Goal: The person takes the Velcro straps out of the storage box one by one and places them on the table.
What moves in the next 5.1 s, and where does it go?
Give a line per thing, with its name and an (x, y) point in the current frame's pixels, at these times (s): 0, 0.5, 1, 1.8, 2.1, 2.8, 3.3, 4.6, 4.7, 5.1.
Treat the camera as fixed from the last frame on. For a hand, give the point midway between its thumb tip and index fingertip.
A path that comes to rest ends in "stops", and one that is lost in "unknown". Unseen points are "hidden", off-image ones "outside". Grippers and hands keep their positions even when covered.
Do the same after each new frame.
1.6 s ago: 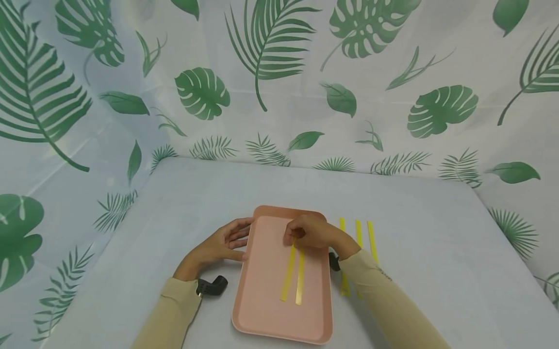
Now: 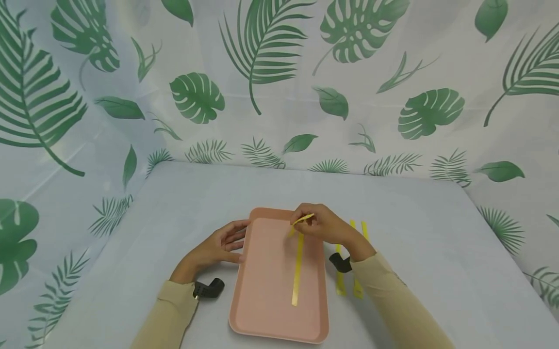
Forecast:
yellow Velcro strap: (304, 219) (306, 217) (322, 217) (348, 226) (357, 228) (375, 238) (387, 244) (384, 261) stops
right hand: (304, 226) (315, 223) (329, 221) (355, 227) (366, 231) (384, 239) (395, 246) (392, 261) (393, 261) (395, 253)

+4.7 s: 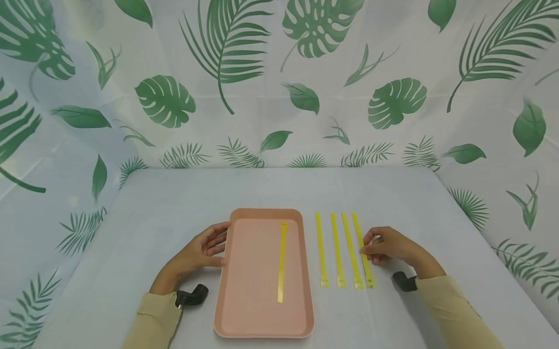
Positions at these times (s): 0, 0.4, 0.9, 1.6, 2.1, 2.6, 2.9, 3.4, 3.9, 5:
yellow Velcro strap: (362, 250) (332, 227) stops
yellow Velcro strap: (282, 262) (282, 262) (282, 262) (282, 262) (282, 262) (282, 262) (282, 262) (282, 262) (282, 262) (271, 270)
right hand: (372, 249) (373, 241) (366, 229) (347, 222) (332, 222) (314, 222) (305, 222) (295, 223) (287, 237) (288, 242)

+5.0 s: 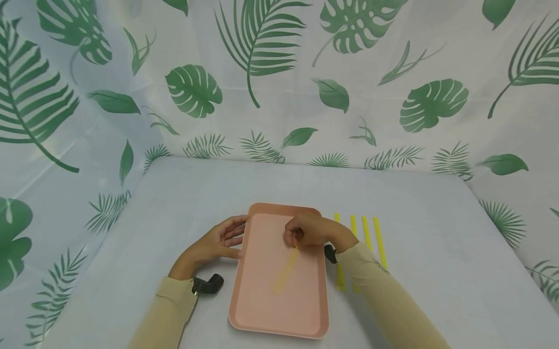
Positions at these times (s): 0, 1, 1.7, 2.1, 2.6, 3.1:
yellow Velcro strap: (287, 269) (289, 217) (312, 222) (327, 225) (349, 228) (372, 236)
right hand: (308, 242) (305, 233) (322, 227) (338, 226) (359, 228) (383, 233)

